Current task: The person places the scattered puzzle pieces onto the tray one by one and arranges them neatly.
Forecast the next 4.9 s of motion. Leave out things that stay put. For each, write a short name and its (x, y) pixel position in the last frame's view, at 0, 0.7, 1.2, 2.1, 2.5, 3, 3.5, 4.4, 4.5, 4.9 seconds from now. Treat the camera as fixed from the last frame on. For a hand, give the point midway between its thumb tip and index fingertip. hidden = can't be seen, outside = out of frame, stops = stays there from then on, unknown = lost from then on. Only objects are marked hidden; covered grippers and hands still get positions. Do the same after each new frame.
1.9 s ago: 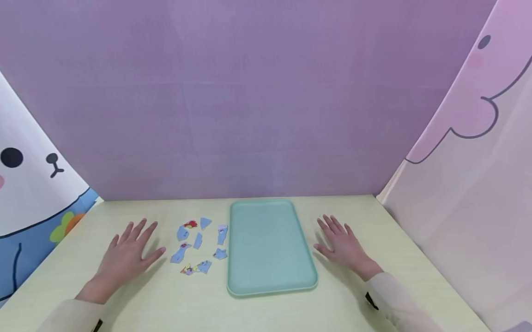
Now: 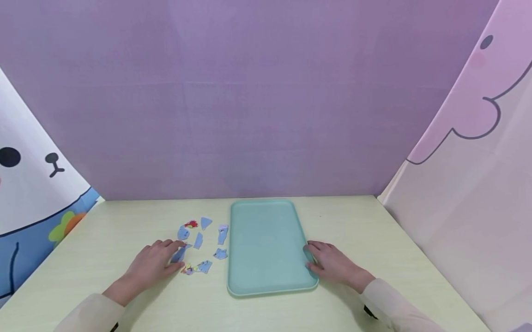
long blue puzzle piece with a red spot: (180, 254) (180, 253) (181, 253) (182, 252) (182, 250) (188, 245) (202, 240) (227, 228) (229, 227) (237, 220)
left hand: (181, 256) (181, 254) (179, 255) (177, 258) (176, 255) (184, 249) (197, 245) (223, 233) (225, 231) (232, 224)

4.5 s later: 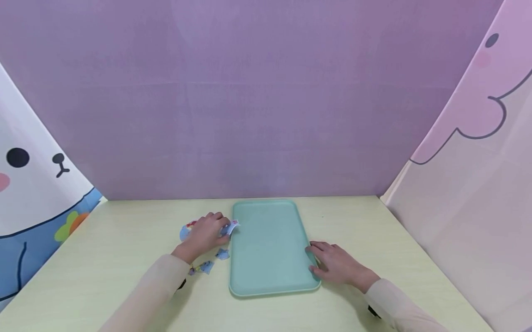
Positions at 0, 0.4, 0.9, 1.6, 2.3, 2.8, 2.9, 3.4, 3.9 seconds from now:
long blue puzzle piece with a red spot: (231, 227) (238, 220) (244, 214) (247, 212) (249, 212) (250, 212) (250, 212) (248, 216) (247, 215)
left hand: (227, 231) (234, 224) (239, 218) (242, 216) (244, 215) (245, 214) (245, 214) (242, 215) (234, 217)

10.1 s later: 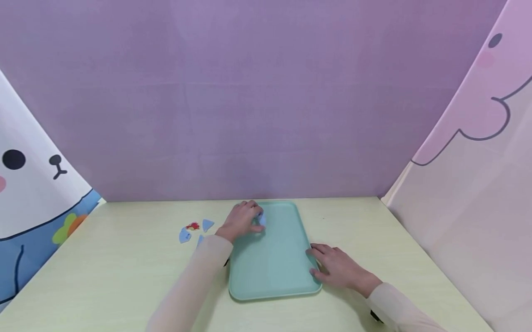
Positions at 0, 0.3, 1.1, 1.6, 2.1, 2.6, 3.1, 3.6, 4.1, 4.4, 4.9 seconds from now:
long blue puzzle piece with a pink end: (262, 219) (265, 218) (271, 213) (274, 211) (273, 214) stops
left hand: (262, 222) (264, 220) (270, 216) (273, 214) (272, 217) (272, 219) (271, 218) (272, 215) (274, 210) (271, 215) (261, 226)

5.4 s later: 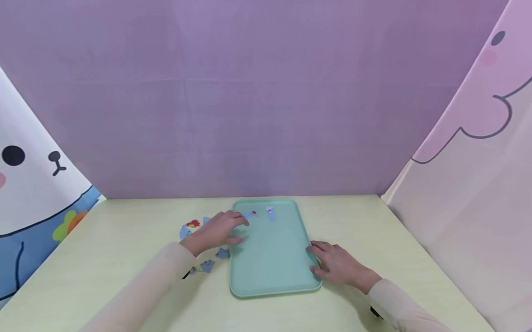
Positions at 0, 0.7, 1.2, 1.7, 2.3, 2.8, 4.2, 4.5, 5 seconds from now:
small jagged blue puzzle piece: (223, 254) (223, 254) (223, 254) (223, 253) (224, 254) (223, 253) (235, 236) (241, 232) (247, 228)
left hand: (244, 234) (223, 245) (221, 254) (221, 256) (222, 256) (221, 255) (235, 239) (241, 235) (245, 229)

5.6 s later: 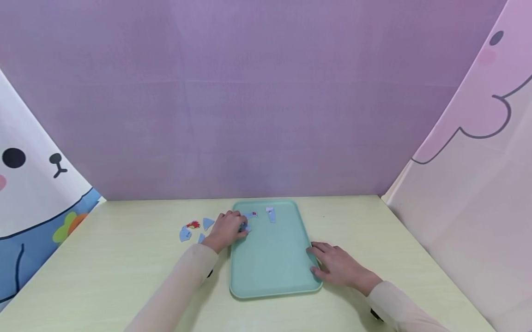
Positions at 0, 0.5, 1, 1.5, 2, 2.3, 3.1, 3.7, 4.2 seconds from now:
left hand: (245, 229) (246, 230) (242, 230) (230, 238) (219, 256) (213, 265) stops

